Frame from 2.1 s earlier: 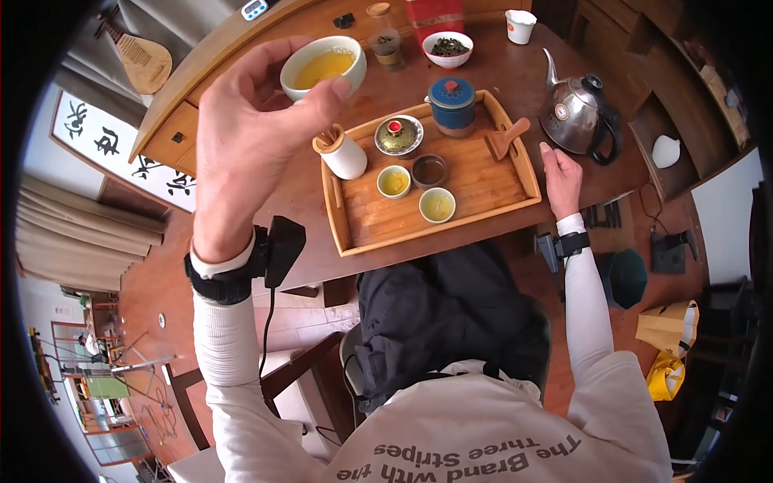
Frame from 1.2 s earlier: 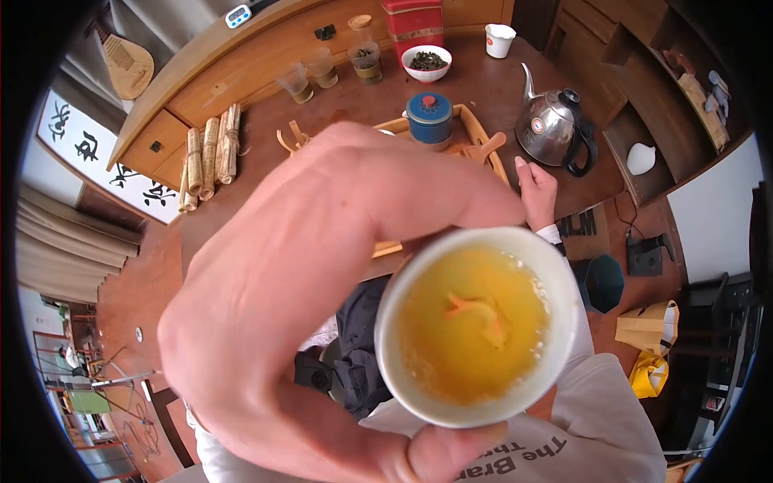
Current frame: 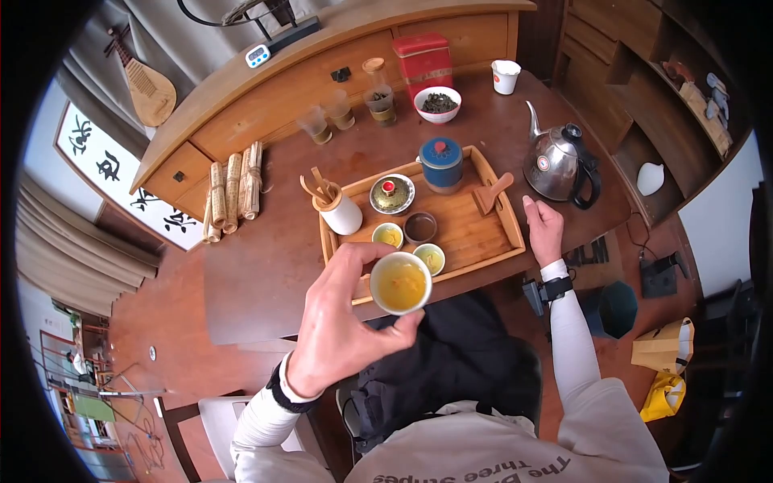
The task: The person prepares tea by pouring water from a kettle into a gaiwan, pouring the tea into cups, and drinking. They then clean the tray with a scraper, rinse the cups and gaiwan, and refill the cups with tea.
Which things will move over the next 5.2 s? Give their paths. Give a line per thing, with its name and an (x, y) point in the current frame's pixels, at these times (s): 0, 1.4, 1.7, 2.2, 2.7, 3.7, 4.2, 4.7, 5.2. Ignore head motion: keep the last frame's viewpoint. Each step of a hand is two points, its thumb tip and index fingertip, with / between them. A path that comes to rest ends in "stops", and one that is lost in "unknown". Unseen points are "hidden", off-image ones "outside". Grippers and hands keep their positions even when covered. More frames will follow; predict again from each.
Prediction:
pale green teacup: (401, 283) (387, 267) stops
blue teapot lid with red knob: (441, 151) (441, 151) (441, 151) (441, 151) (441, 151) (439, 152) (439, 152) (462, 181) (478, 235)
left hand: (409, 317)/(389, 256) (395, 276)/(370, 259) (394, 276)/(367, 258) (350, 263)/(349, 264) (301, 270)/(307, 284) (299, 268)/(302, 285) (301, 266)/(305, 282) (301, 266)/(304, 282) (302, 268)/(303, 274)
right hand: (526, 199)/(533, 222) (526, 196)/(531, 216) (523, 195)/(529, 216) (525, 195)/(531, 218) (526, 198)/(534, 221) (432, 150)/(440, 140) (435, 151)/(437, 133) (451, 179)/(452, 169) (469, 239)/(472, 226)

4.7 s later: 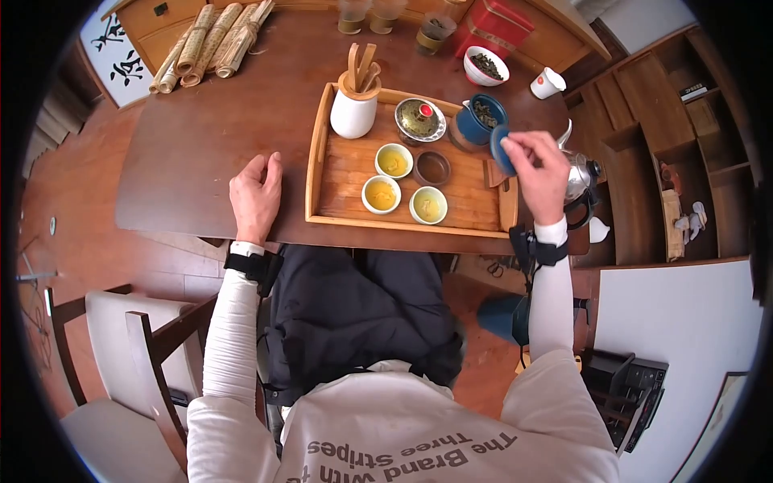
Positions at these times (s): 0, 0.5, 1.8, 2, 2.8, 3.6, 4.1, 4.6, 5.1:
pale green teacup: (382, 194) (382, 194) (486, 105) (490, 104) (365, 182) (360, 183) stops
pale green teacup: (394, 161) (394, 161) (394, 161) (394, 161) (394, 161) (399, 158) (497, 107) (527, 92) (396, 162)
blue teapot lid with red knob: (502, 150) (477, 203) stops
left hand: (276, 153)/(266, 174) (281, 155)/(275, 163) (500, 126)/(484, 94) (488, 115)/(500, 91) (379, 197)/(366, 167) (412, 179)/(394, 145) (501, 128)/(498, 96) (519, 106)/(540, 80) (405, 182)/(394, 145)
right hand: (507, 144)/(512, 137) (478, 204)/(484, 194) (548, 213)/(541, 222) stops

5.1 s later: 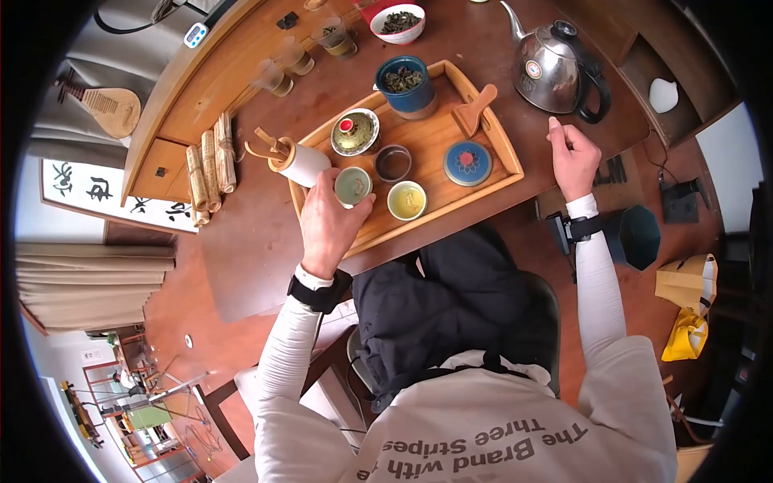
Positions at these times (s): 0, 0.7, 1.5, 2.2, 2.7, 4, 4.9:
pale green teacup: (407, 200) (407, 200) (384, 140) (385, 58) (384, 173) (399, 206) (399, 206)
dark brown teacup: (393, 163) (393, 163) (393, 163) (393, 163) (393, 163) (398, 160) (379, 67)
left hand: (370, 197)/(340, 174) (422, 215)/(385, 202) (405, 145)/(374, 138) (380, 71)/(388, 35) (402, 184)/(368, 160) (414, 170)/(381, 161) (386, 86)/(372, 45)

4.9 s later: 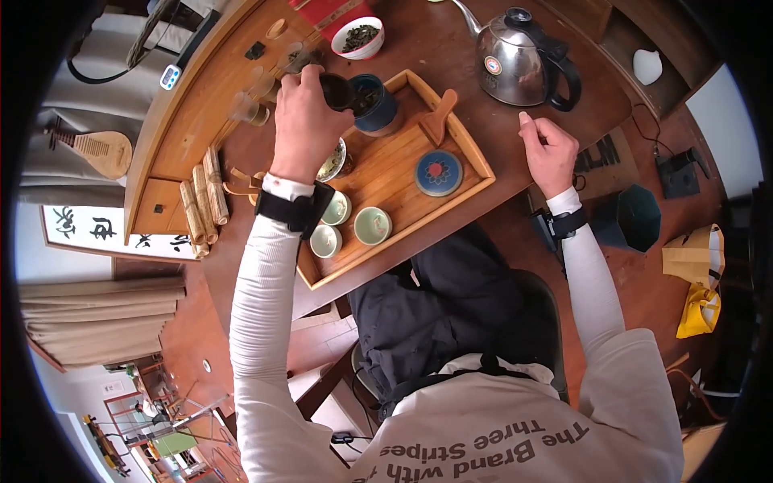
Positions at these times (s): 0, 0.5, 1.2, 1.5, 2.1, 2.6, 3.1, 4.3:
pale green teacup: (325, 242) (325, 242) (325, 242) (325, 242) (325, 242) (325, 242) (325, 242) (346, 238)
dark brown teacup: (335, 93) (324, 62) (377, 183) stops
blue teapot lid with red knob: (437, 173) (437, 173) (437, 173) (437, 173) (435, 175) (420, 152) (360, 92) (353, 95)
left hand: (343, 110)/(323, 72) (322, 73)/(320, 47) (392, 193)/(356, 181) (394, 193)/(357, 176) (291, 253)/(285, 242) (306, 254)/(304, 246) (308, 252)/(305, 249) (331, 240)/(315, 217)
right hand: (522, 114)/(535, 134) (522, 115)/(530, 134) (521, 115)/(526, 131) (519, 114)/(525, 128) (433, 178)/(431, 158) (413, 159)/(411, 146) (347, 96)/(357, 79) (495, 113)/(492, 127)

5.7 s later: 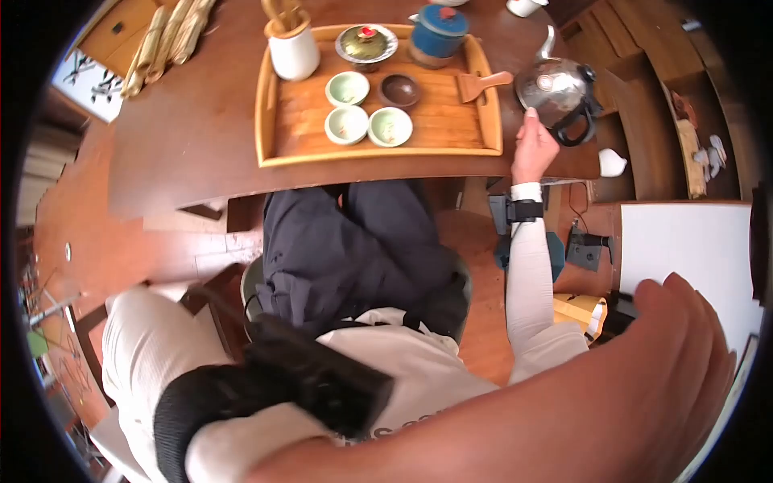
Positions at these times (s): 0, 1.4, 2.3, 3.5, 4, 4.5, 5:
pale green teacup: (347, 89) (347, 89) (347, 89) (347, 89) (347, 89) (353, 90) (287, 65)
wooden tea tray scraper: (481, 83) (481, 83) (480, 85) (479, 130) (478, 125) stops
white holder with bamboo tea utensils: (292, 50) (292, 50) (292, 50) (296, 27) (302, 29) stops
left hand: (524, 387)/(507, 307) (421, 434)/(435, 428) (272, 119)/(261, 107) (313, 38)/(294, 20) (316, 62)/(287, 47) (366, 104)/(336, 83) (307, 66)/(272, 51)
right hand: (531, 109)/(520, 135) (530, 110)/(519, 136) (508, 76)/(505, 86) (483, 142)/(489, 133) (499, 115)/(500, 128) (520, 118)/(506, 124) (526, 125)/(508, 127)

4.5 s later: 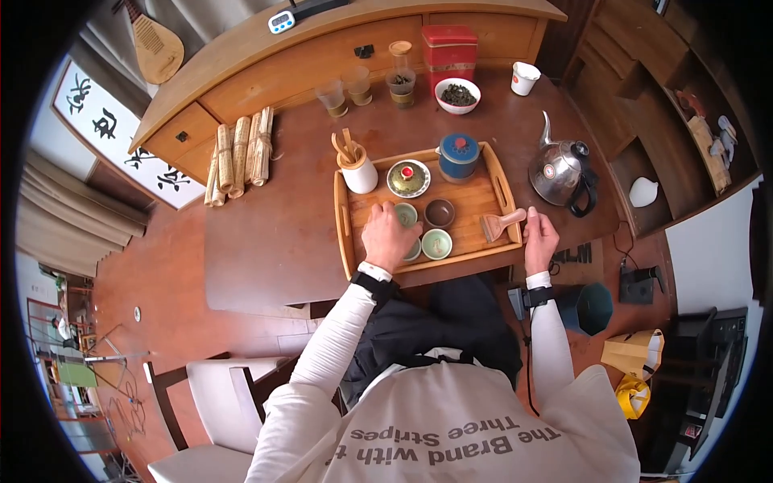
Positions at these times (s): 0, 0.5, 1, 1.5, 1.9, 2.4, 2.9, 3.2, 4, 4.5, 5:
pale green teacup: (413, 249) (413, 249) (413, 249) (405, 244) (398, 240) (390, 234) (298, 259) stops
pale green teacup: (405, 215) (355, 209) (297, 233) stops
pale green teacup: (436, 244) (436, 244) (436, 244) (440, 240) (423, 234) (423, 237) (423, 237) (423, 237) (318, 235) (269, 247) (273, 254)
left hand: (416, 226)/(391, 212) (370, 211)/(342, 198) (310, 230)/(285, 217) (456, 247)/(420, 229) (432, 247)/(404, 228) (397, 247)/(387, 218) (312, 258)/(281, 253) (361, 245)/(326, 228) (338, 238)/(309, 220) (283, 246)/(257, 237) (424, 227)/(390, 208)

